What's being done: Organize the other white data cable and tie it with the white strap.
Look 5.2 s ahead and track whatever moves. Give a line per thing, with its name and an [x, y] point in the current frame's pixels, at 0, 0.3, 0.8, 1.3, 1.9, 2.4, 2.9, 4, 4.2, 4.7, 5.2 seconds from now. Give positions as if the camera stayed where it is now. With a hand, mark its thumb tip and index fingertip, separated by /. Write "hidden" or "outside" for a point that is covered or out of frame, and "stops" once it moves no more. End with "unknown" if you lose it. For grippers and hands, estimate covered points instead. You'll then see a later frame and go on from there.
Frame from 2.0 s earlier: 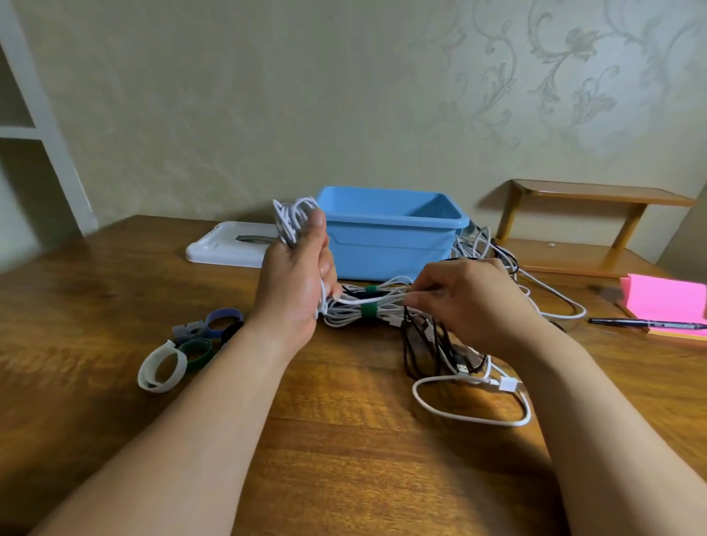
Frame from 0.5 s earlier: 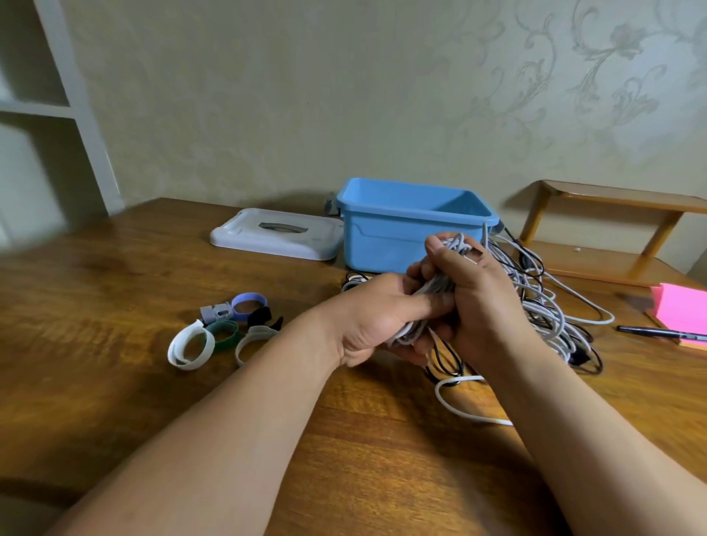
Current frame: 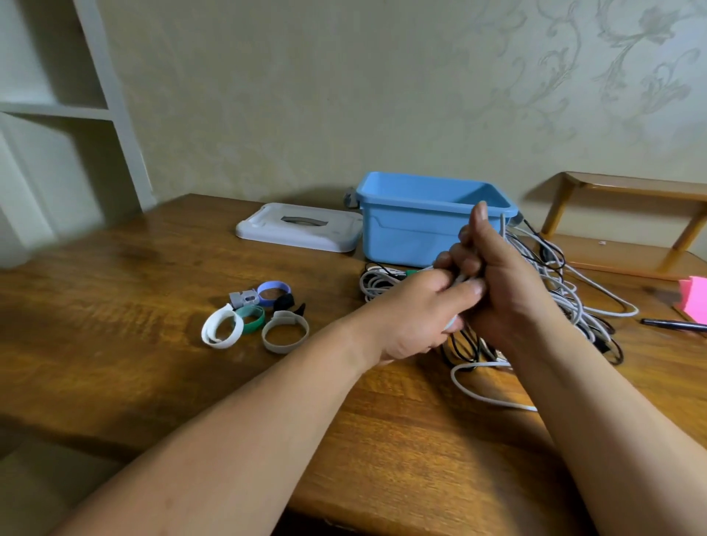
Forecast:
white data cable: [458, 298] [438, 295] [231, 244] [263, 236] [392, 241] [402, 244] [407, 246] [407, 244] [409, 245] [423, 241] [412, 233]
off-white strap: [285, 332] [285, 332] [285, 332] [359, 282] [433, 285] [392, 248] [389, 255] [398, 253] [398, 253] [412, 248] [400, 247]
left hand: [475, 286]/[470, 302] [454, 295]/[447, 315] [243, 250]/[251, 281] [276, 241]/[288, 273] [416, 259]/[414, 263] [409, 262]/[420, 271] [401, 244]/[423, 284] [392, 235]/[421, 233] [397, 237]/[432, 241] [418, 276]/[409, 249] [401, 250]/[404, 252]
right hand: [481, 206]/[467, 243] [448, 215]/[444, 252] [290, 339]/[287, 322] [358, 280]/[352, 288] [430, 250]/[414, 246] [401, 262]/[391, 282] [399, 264]/[402, 293] [404, 262]/[395, 271] [409, 268]/[394, 272] [420, 254]/[415, 266] [418, 254]/[406, 262]

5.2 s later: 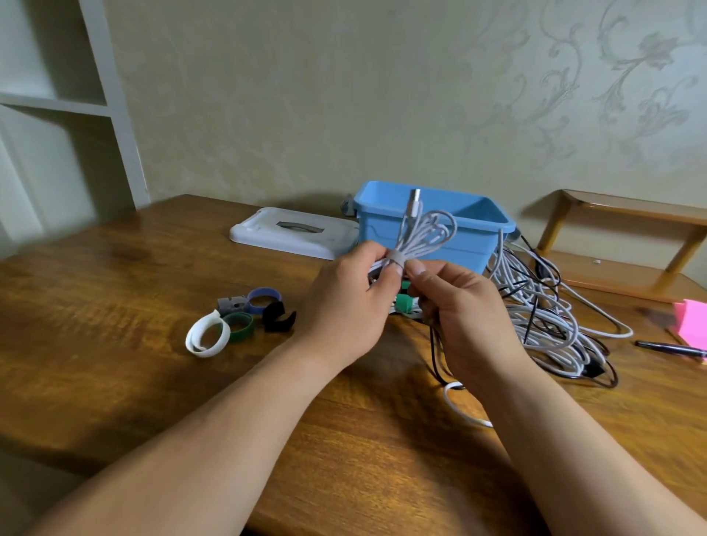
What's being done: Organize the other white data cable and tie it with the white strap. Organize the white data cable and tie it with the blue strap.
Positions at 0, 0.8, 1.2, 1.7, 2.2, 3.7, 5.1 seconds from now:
white data cable: [409, 245] [415, 248] [438, 244] [418, 244] [416, 250] [403, 317] [464, 357]
white data cable: [456, 404] [456, 404] [456, 404] [456, 404] [456, 404] [456, 404] [523, 385]
off-white strap: [395, 259] [401, 252] [412, 257] [402, 252] [404, 256] [412, 320] hidden
left hand: [396, 262]/[399, 263] [389, 246]/[415, 264] [408, 264]/[402, 259] [393, 256]/[401, 266] [390, 251]/[405, 299] [407, 313]/[407, 289] [488, 354]/[485, 361]
right hand: [414, 266]/[401, 274] [412, 263]/[399, 274] [416, 259]/[408, 276] [418, 268]/[411, 280] [411, 266]/[391, 283] [430, 341]/[416, 303] [545, 394]/[546, 397]

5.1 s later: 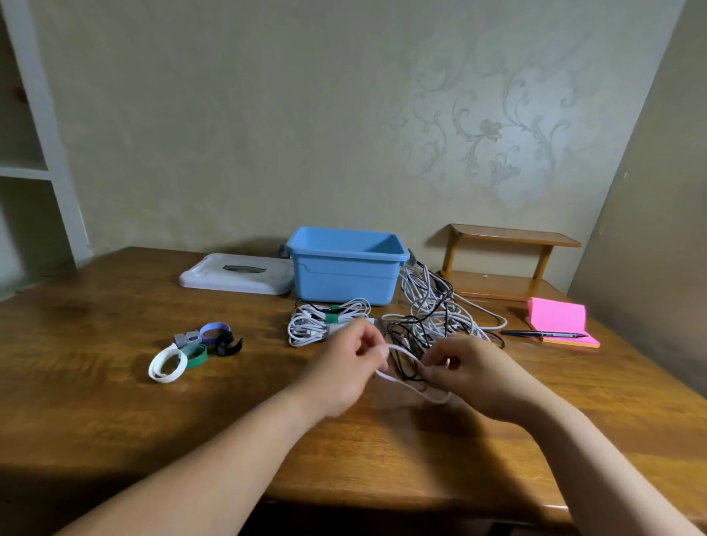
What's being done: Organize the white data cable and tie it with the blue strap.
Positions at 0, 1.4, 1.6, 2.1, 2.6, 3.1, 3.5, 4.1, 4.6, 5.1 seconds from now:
white data cable: [404, 365] [349, 296] [349, 291] [335, 296] [311, 271] [315, 300] [357, 309] [357, 301] [321, 278] [313, 283]
black cable: [422, 333] [401, 350] [428, 361] [390, 399] [382, 382] [399, 361] [399, 374] [398, 396] [387, 384] [394, 361]
left hand: [384, 348]/[382, 353] [311, 289]/[323, 314] [318, 292]/[331, 316] [369, 297]/[360, 312] [319, 268]/[331, 282] [343, 295]/[326, 311] [364, 310]/[372, 323] [378, 303]/[383, 302] [334, 277]/[344, 291] [328, 281]/[326, 295]
right hand: [425, 371]/[425, 373] [389, 307]/[395, 315] [396, 294]/[413, 315] [355, 331]/[349, 318] [365, 338]/[371, 337] [389, 303]/[396, 319] [380, 307]/[380, 323] [380, 328]/[380, 325] [369, 331]/[370, 328] [392, 323]/[389, 319]

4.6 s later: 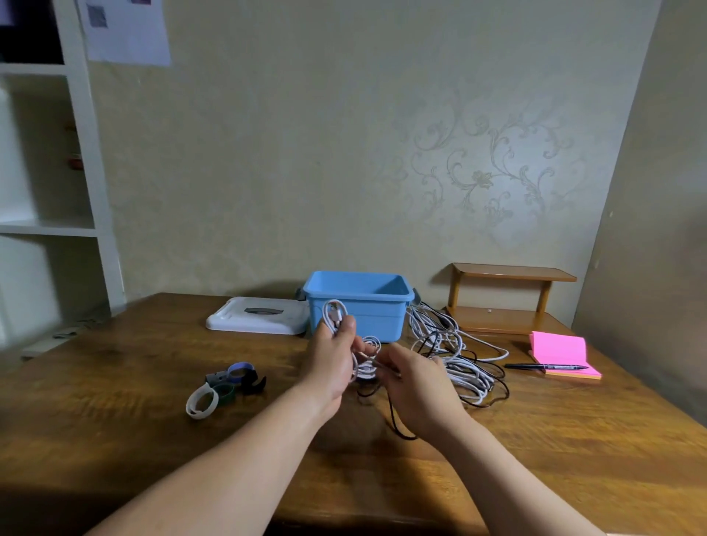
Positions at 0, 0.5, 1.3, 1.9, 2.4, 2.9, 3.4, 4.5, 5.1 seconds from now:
white data cable: [336, 323] [330, 327] [351, 354] [354, 344] [320, 319] [355, 361] [350, 354] [355, 341] [343, 337]
black cable: [398, 418] [404, 396] [398, 392] [393, 420] [446, 362] [457, 357] [480, 373] [480, 366] [483, 368]
left hand: [347, 320]/[355, 332] [341, 324]/[340, 336] [362, 356]/[358, 381] [384, 346]/[387, 351] [337, 314]/[353, 342] [370, 367]/[363, 374] [366, 357]/[354, 383] [378, 340]/[387, 356] [358, 349]/[348, 359]
right hand: [379, 367]/[380, 365] [400, 359]/[397, 356] [409, 360]/[407, 361] [384, 367]/[380, 365] [397, 377]/[398, 376] [390, 369]/[391, 369] [401, 382]/[400, 369] [386, 371]/[385, 379] [390, 381]/[397, 377]

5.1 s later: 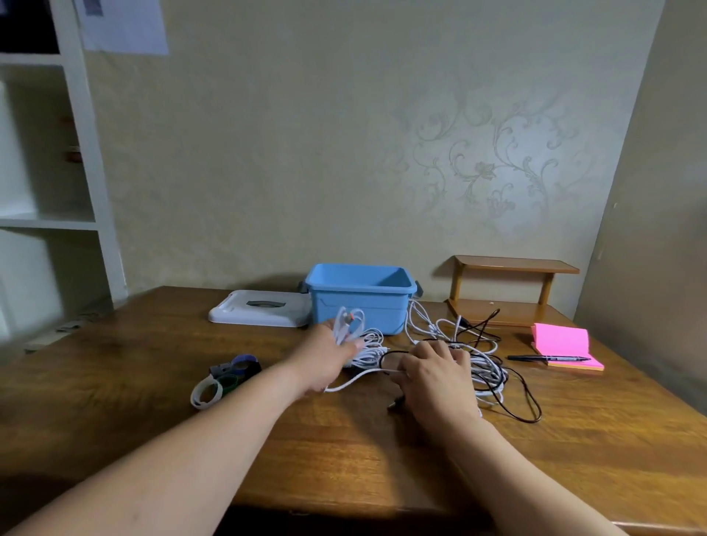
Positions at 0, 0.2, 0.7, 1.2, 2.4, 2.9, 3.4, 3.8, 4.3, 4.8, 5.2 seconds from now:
white data cable: [346, 329] [367, 350] [348, 345] [337, 322] [348, 346] [326, 349] [327, 341] [345, 337] [336, 316] [342, 318] [367, 324]
left hand: [361, 340]/[352, 350] [383, 376]/[375, 361] [372, 363]/[356, 373] [357, 315]/[360, 338] [375, 354]/[375, 352] [353, 365]/[336, 370] [351, 334]/[347, 358] [360, 321]/[367, 330] [353, 309]/[352, 327] [358, 318]/[368, 325] [370, 344]/[385, 347]
right hand: [393, 372]/[400, 369] [390, 366]/[394, 365] [392, 358]/[394, 355] [383, 355]/[386, 362] [374, 366]/[375, 362] [380, 370]/[376, 358] [382, 345]/[378, 342] [362, 352]/[360, 348] [375, 334]/[373, 336] [367, 339]/[358, 334] [340, 323]/[347, 333]

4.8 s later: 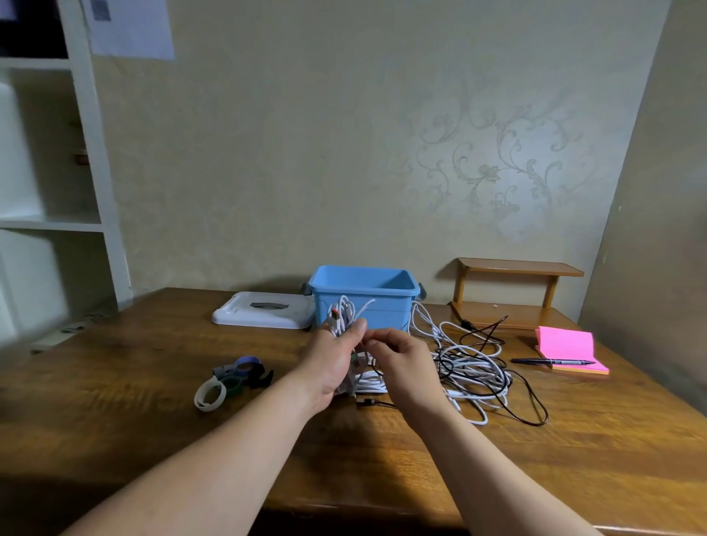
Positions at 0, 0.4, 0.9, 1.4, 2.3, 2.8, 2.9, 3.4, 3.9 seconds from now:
white data cable: [346, 320] [371, 327] [355, 343] [351, 352] [340, 349] [308, 346] [304, 344] [232, 309] [185, 329]
left hand: [361, 321]/[371, 328] [373, 346]/[389, 349] [367, 352]/[369, 362] [355, 361]/[356, 371] [347, 363]/[350, 380] [307, 361]/[315, 369] [302, 359]/[311, 367] [237, 313]/[248, 332] [193, 334]/[206, 349]
right hand: [370, 341]/[361, 337] [343, 326]/[350, 335] [351, 311]/[350, 318] [388, 362]/[390, 377] [330, 337]/[336, 332] [293, 338]/[297, 336] [289, 337]/[292, 334] [271, 319]/[262, 335] [257, 345]/[245, 342]

